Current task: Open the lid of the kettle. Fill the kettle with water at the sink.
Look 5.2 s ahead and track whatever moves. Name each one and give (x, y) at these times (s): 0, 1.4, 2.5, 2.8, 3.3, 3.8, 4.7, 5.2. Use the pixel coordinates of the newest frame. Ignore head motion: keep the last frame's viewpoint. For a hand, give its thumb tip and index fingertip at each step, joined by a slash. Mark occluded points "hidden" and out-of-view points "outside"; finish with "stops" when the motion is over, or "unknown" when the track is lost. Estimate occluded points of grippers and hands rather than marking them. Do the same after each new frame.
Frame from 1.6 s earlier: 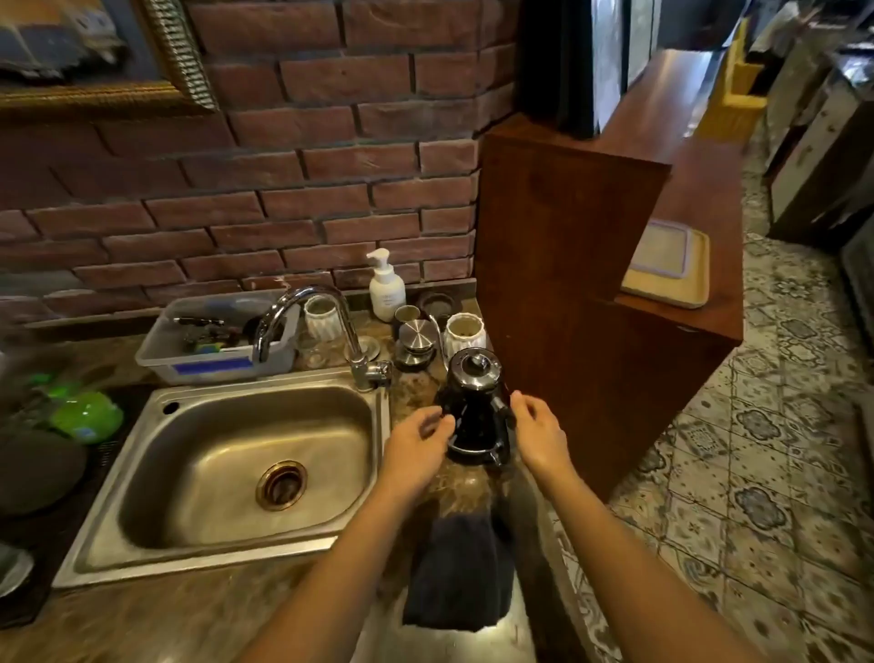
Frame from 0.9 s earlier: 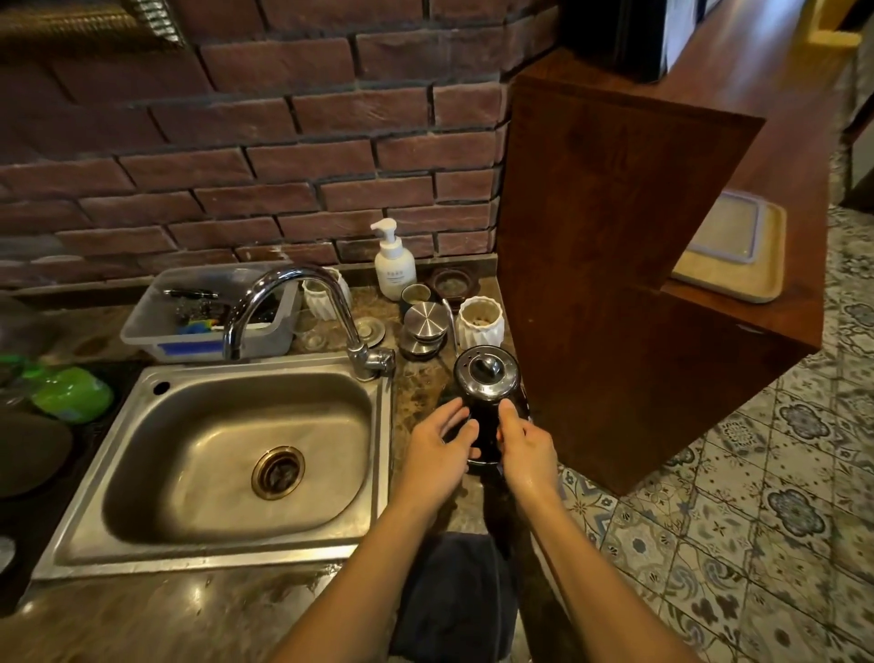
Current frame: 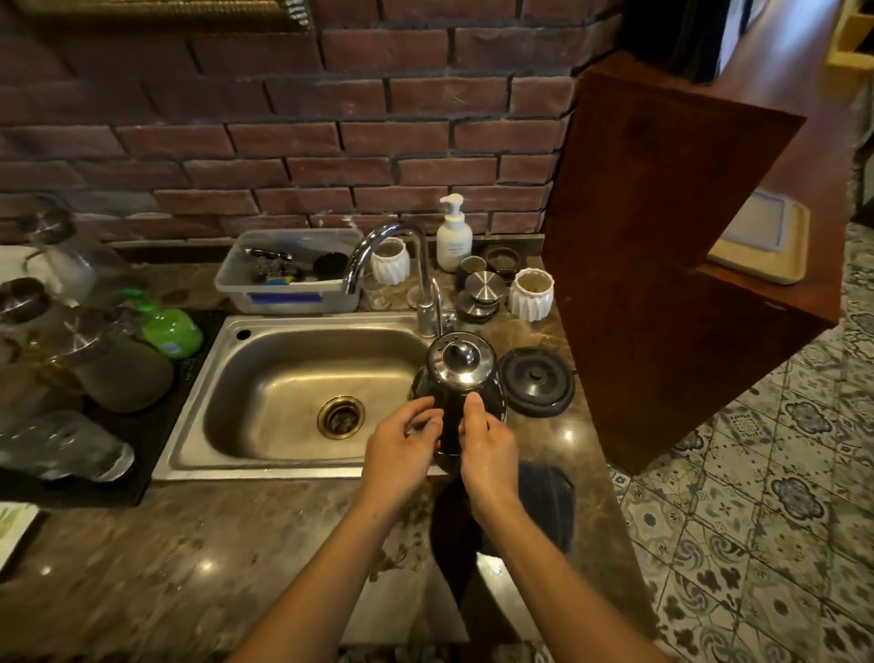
black gooseneck kettle: (459, 394) (303, 552) (319, 524) (322, 522) (345, 516) (345, 515) (344, 518) (333, 508)
round steel kettle lid with knob: (460, 358) (307, 503) (365, 435) (428, 414) (521, 428) (521, 439) stops
left hand: (435, 416)/(434, 394) (301, 547)/(280, 506) (342, 526)/(288, 489) (339, 527)/(285, 490) (351, 524)/(296, 500) (347, 528)/(299, 500) (315, 541)/(329, 592) (317, 527)/(309, 578)
right hand: (473, 395)/(452, 436) (333, 518)/(334, 539) (370, 416)/(363, 442) (434, 404)/(437, 422) (519, 421)/(538, 438) (519, 440)/(535, 446) (477, 428)/(479, 420) (442, 420)/(441, 421)

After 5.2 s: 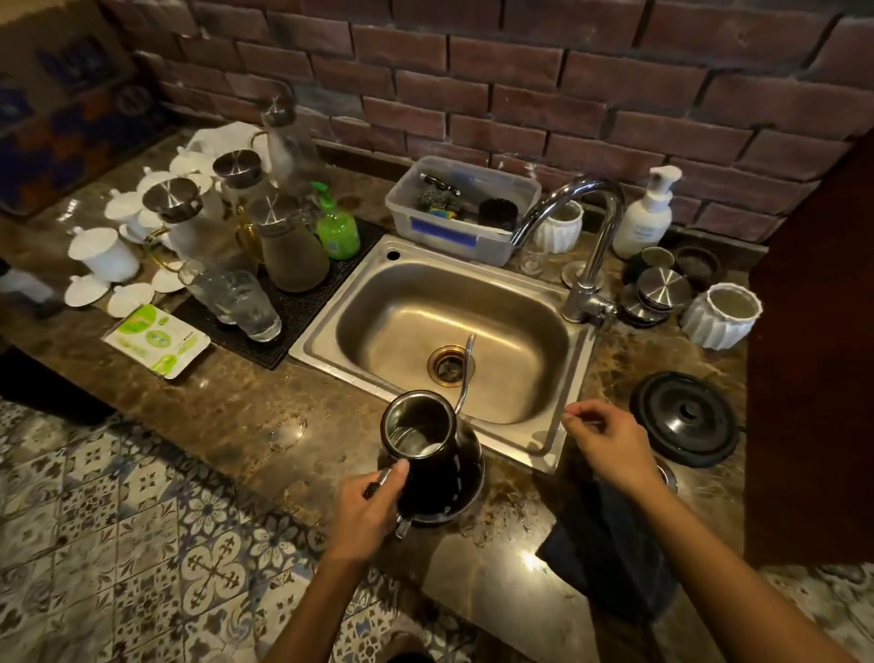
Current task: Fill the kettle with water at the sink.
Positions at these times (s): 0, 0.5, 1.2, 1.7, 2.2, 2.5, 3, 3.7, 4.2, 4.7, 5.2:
black gooseneck kettle: (430, 455) (431, 336) (495, 292) (500, 292) (499, 295) (493, 294) stops
left hand: (410, 466)/(388, 507) (421, 347)/(424, 385) (496, 293)/(508, 319) (498, 292)/(508, 323) (494, 297)/(496, 331) (489, 295)/(492, 327) (483, 294)/(489, 328) (485, 299)/(476, 335) (485, 300)/(476, 336) (483, 300)/(489, 334) (484, 298)/(486, 333)
right hand: (564, 418)/(562, 418) (574, 347)/(580, 345) (608, 308)/(620, 310) (612, 314)/(617, 311) (623, 322)/(620, 317) stops

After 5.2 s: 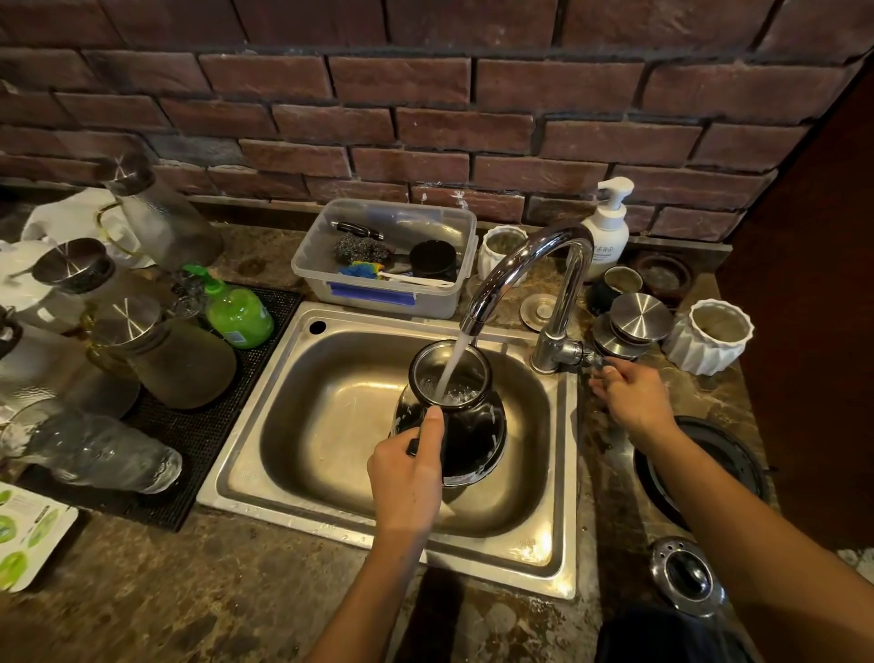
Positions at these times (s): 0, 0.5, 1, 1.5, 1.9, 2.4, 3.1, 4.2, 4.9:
black gooseneck kettle: (451, 413) (446, 413) (450, 414) (451, 413) (448, 413) (446, 415) (447, 420) (456, 472) outside
left hand: (439, 409)/(454, 473) (433, 410)/(444, 474) (436, 410)/(450, 473) (437, 410)/(454, 472) (435, 409)/(445, 475) (433, 410)/(448, 471) (432, 415)/(437, 478) (430, 478)/(429, 563) outside
right hand: (603, 368)/(597, 361) (605, 369)/(595, 361) (603, 368)/(594, 362) (604, 368)/(591, 364) (602, 370)/(590, 370) (603, 369)/(590, 374) (609, 373)/(592, 372) (480, 480)/(499, 418) outside/(561, 628)

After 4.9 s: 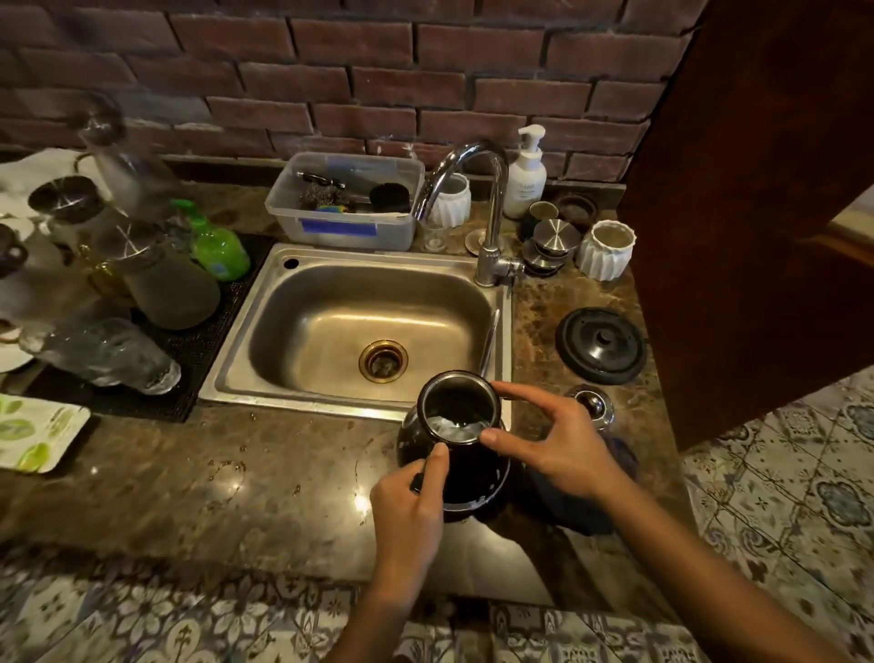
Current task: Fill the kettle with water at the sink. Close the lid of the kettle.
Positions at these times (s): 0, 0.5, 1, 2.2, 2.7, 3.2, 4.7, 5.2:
black gooseneck kettle: (455, 443) (458, 472) (454, 475) (450, 482) stops
round steel kettle lid with knob: (590, 407) (590, 407) (590, 407) (585, 407) (574, 405) (588, 389) (454, 436) (458, 435)
left hand: (443, 446)/(465, 491) (453, 489)/(470, 534) (445, 492)/(444, 551) (586, 409)/(589, 399) (579, 413)/(586, 419) (586, 391)/(590, 375) (407, 450)/(425, 438) (430, 471)/(453, 434)
right hand: (485, 437)/(488, 383) (487, 472)/(491, 418) (486, 477)/(487, 423) (602, 410)/(602, 395) (590, 405)/(591, 395) (615, 382)/(612, 375) (453, 446)/(455, 426) (444, 449)/(453, 420)

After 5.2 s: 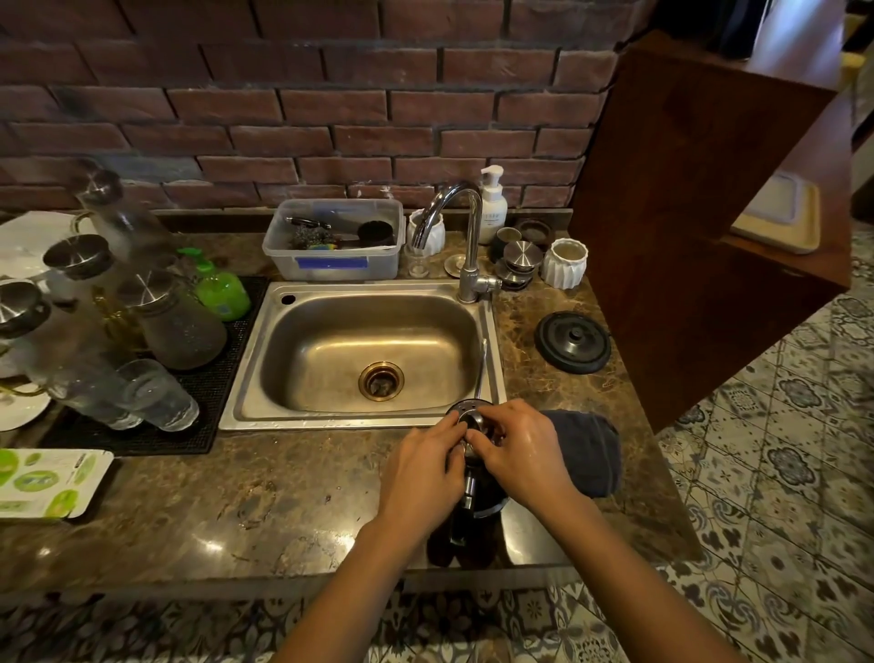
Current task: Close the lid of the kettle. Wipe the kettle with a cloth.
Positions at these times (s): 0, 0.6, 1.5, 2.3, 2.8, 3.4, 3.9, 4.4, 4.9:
black gooseneck kettle: (468, 474) (468, 474) (468, 474) (468, 474) (468, 474) (468, 474) (474, 463) (452, 464) (439, 467)
round steel kettle lid with knob: (471, 425) (469, 427) (474, 429) (470, 431) (470, 431) (470, 431) (471, 430) (453, 426) (442, 428)
dark blue-grey cloth: (582, 451) (582, 451) (582, 451) (582, 450) (609, 437) (628, 456) (583, 443) (528, 417) (534, 435)
left hand: (462, 447)/(474, 416) (455, 451)/(469, 421) (507, 444)/(514, 421) (560, 457)/(540, 439) (599, 421)/(592, 420) (599, 420)/(590, 402) (527, 427)/(522, 401) (502, 456)/(490, 420) (495, 449)/(483, 418)
right hand: (469, 429)/(471, 406) (468, 430)/(474, 412) (525, 433)/(522, 410) (590, 446)/(606, 460) (626, 439)/(617, 431) (663, 430)/(623, 424) (588, 433)/(570, 419) (524, 435)/(503, 435) (532, 466)/(497, 424)

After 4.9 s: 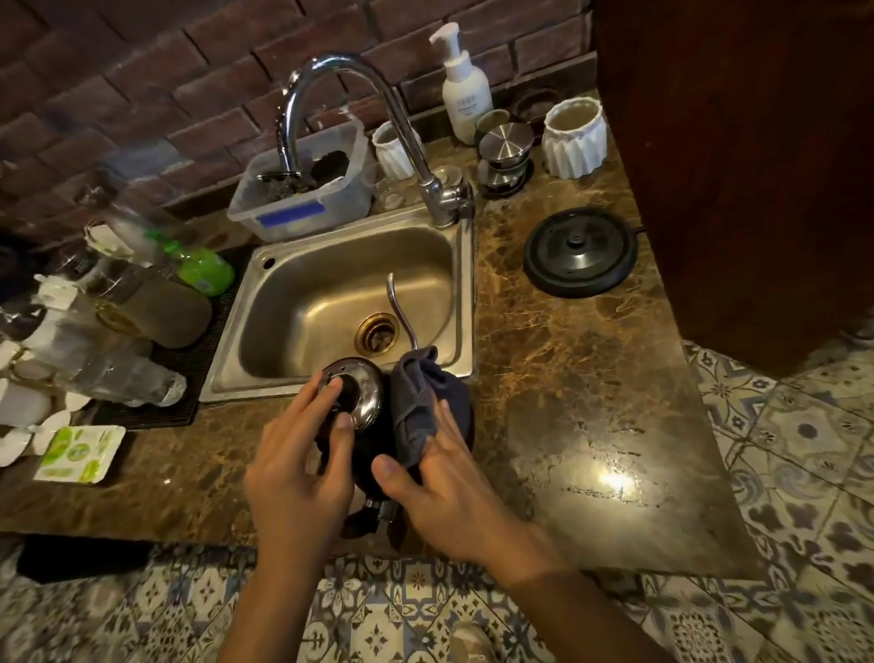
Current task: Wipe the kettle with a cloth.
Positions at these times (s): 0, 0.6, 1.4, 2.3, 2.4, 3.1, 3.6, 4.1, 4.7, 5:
dark blue-grey cloth: (427, 399) (442, 380) (405, 352) (415, 487) (412, 491) (402, 370) (377, 471) (424, 473) (379, 363) (408, 434)
right hand: (375, 450)/(385, 386) (425, 410)/(417, 393) (405, 357)/(394, 375) (382, 490)/(394, 460) (385, 484)/(391, 460) (425, 358)/(417, 373) (324, 495)/(356, 445) (454, 457)/(456, 433) (395, 360)/(375, 364) (420, 424)/(404, 408)

